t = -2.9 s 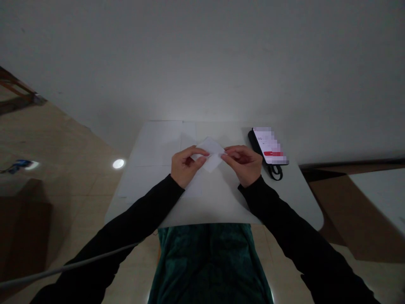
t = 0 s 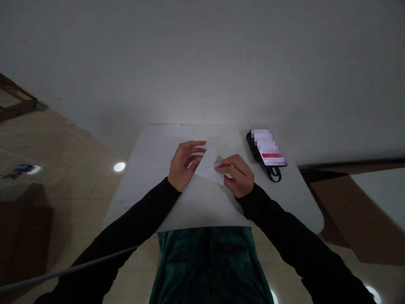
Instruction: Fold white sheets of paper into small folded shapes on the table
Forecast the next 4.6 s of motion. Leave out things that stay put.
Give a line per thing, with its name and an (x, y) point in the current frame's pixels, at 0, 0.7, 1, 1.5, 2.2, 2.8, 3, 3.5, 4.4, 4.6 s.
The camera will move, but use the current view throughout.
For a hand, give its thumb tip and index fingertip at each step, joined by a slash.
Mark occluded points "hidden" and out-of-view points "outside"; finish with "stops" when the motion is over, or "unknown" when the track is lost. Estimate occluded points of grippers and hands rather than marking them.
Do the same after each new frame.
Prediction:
folded white paper: (209, 165) (210, 162) (208, 161) (211, 154) (211, 158) (207, 153) (206, 155) (208, 156) (204, 145) (204, 158)
left hand: (200, 162)/(201, 145) (209, 162)/(207, 158) (206, 159)/(203, 150) (210, 171)/(209, 153) (208, 162)/(207, 150) (206, 159)/(204, 155) (206, 157)/(200, 158) (206, 157)/(193, 154) (202, 154)/(201, 161) (200, 161)/(199, 164)
right hand: (219, 170)/(215, 172) (213, 166)/(216, 163) (212, 167)/(214, 164) (217, 161)/(217, 163) (216, 161)/(220, 159) (216, 163)/(218, 162) (216, 163)/(218, 162) (217, 160)/(221, 162) (221, 163)/(219, 149) (215, 167)/(214, 151)

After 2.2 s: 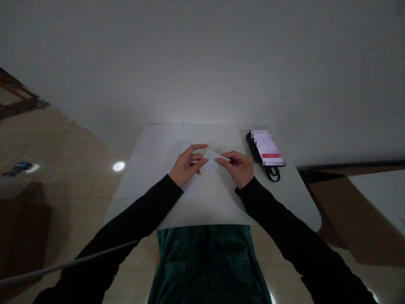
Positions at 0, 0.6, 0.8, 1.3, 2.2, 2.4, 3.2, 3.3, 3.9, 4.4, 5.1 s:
folded white paper: (211, 157) (208, 152) (207, 154) (209, 154) (205, 145) (204, 157) (213, 152) (212, 153) (210, 173) (216, 156) (216, 157)
left hand: (208, 161)/(207, 149) (207, 158)/(204, 154) (206, 156)/(201, 157) (207, 156)/(194, 153) (202, 153)/(201, 160) (200, 160)/(199, 163) (205, 157)/(204, 154) (203, 156)/(204, 155) (202, 161)/(195, 174) (210, 163)/(207, 157) (207, 162)/(207, 160)
right hand: (216, 160)/(220, 158) (216, 162)/(218, 160) (216, 162)/(218, 161) (217, 159)/(222, 160) (221, 161)/(219, 148) (215, 165)/(215, 150) (219, 163)/(219, 156) (221, 162)/(220, 157) (219, 165)/(218, 146) (219, 159)/(223, 155) (215, 163)/(220, 159)

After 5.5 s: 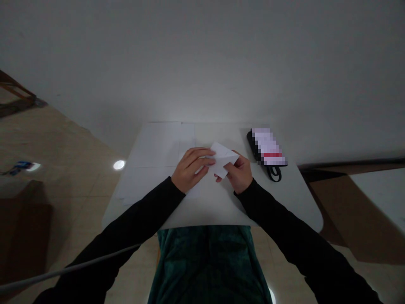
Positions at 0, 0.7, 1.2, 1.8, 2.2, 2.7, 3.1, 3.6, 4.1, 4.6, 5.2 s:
folded white paper: (222, 160) (211, 160) (219, 155) (206, 166) (214, 157) (210, 154) (210, 155) (210, 156) (209, 158) (209, 159) (207, 155)
left hand: (209, 168)/(216, 164) (208, 158)/(205, 155) (210, 164)/(211, 145) (206, 160)/(206, 159) (208, 175)/(215, 159) (210, 158)/(206, 162) (210, 158)/(196, 163) (212, 160)/(200, 162) (210, 157)/(197, 162) (210, 159)/(198, 163) (205, 154)/(192, 160)
right hand: (219, 161)/(220, 157) (217, 161)/(218, 157) (222, 164)/(215, 157) (213, 173)/(211, 163) (218, 164)/(218, 157) (218, 161)/(221, 160) (218, 159)/(226, 164) (217, 162)/(227, 166) (216, 164)/(226, 161) (216, 166)/(217, 160) (219, 162)/(219, 162)

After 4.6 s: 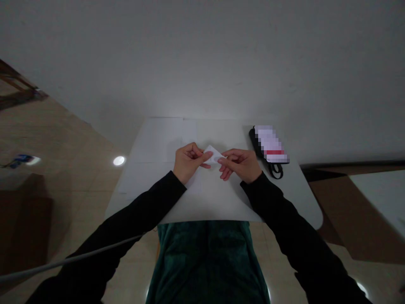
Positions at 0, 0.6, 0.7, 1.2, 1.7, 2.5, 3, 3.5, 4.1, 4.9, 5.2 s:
left hand: (213, 155)/(200, 158) (208, 150)/(194, 156) (208, 150)/(195, 156) (209, 151)/(195, 156) (215, 161)/(209, 158) (215, 158)/(205, 149) (214, 154)/(206, 156) (211, 151)/(204, 158) (206, 147)/(204, 144) (197, 141)/(204, 145) (210, 150)/(210, 146)
right hand: (219, 161)/(219, 156) (222, 158)/(222, 158) (222, 158)/(222, 159) (222, 161)/(223, 164) (216, 165)/(219, 172) (219, 159)/(220, 166) (215, 159)/(212, 161) (213, 158)/(211, 162) (215, 156)/(212, 161) (216, 156)/(213, 162) (214, 158)/(211, 164)

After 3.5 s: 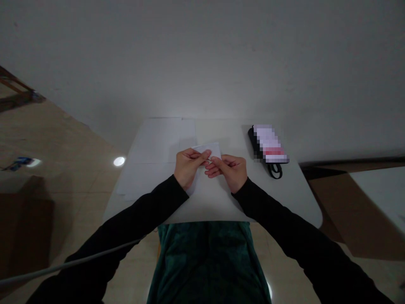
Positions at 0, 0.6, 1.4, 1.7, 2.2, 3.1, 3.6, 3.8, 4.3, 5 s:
folded white paper: (210, 150) (210, 150) (210, 150) (210, 150) (210, 158) (213, 154) (212, 160) (213, 161) (212, 152) (213, 155)
left hand: (210, 152)/(203, 158) (204, 147)/(203, 144) (195, 142)/(202, 145) (209, 150)/(209, 146) (210, 151)/(210, 157) (212, 155)/(214, 163) (213, 161)/(221, 153) (216, 166)/(221, 157) (214, 162)/(214, 144) (215, 166)/(218, 148)
right hand: (212, 158)/(209, 162) (214, 156)/(211, 161) (214, 157)/(212, 162) (212, 158)/(210, 164) (214, 158)/(217, 160) (220, 152)/(221, 159) (216, 157)/(215, 165) (215, 158)/(211, 156) (214, 159)/(223, 147) (213, 162)/(216, 155)

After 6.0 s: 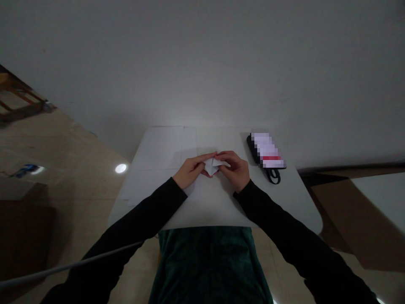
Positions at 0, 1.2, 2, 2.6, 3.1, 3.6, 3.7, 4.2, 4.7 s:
folded white paper: (214, 166) (211, 163) (207, 168) (208, 174) (213, 166) (217, 162) stops
left hand: (207, 165)/(217, 154) (213, 169)/(212, 157) (213, 164)/(214, 162) (213, 164)/(214, 164) (215, 168)/(213, 162) (216, 170)/(214, 169) (216, 169)/(212, 169) (215, 166)/(211, 164) (214, 165)/(212, 159)
right hand: (218, 166)/(216, 160) (214, 164)/(217, 168) (211, 168)/(212, 165) (211, 169)/(213, 169) (216, 162)/(217, 163) (221, 157)/(223, 160) (219, 158)/(222, 161) stops

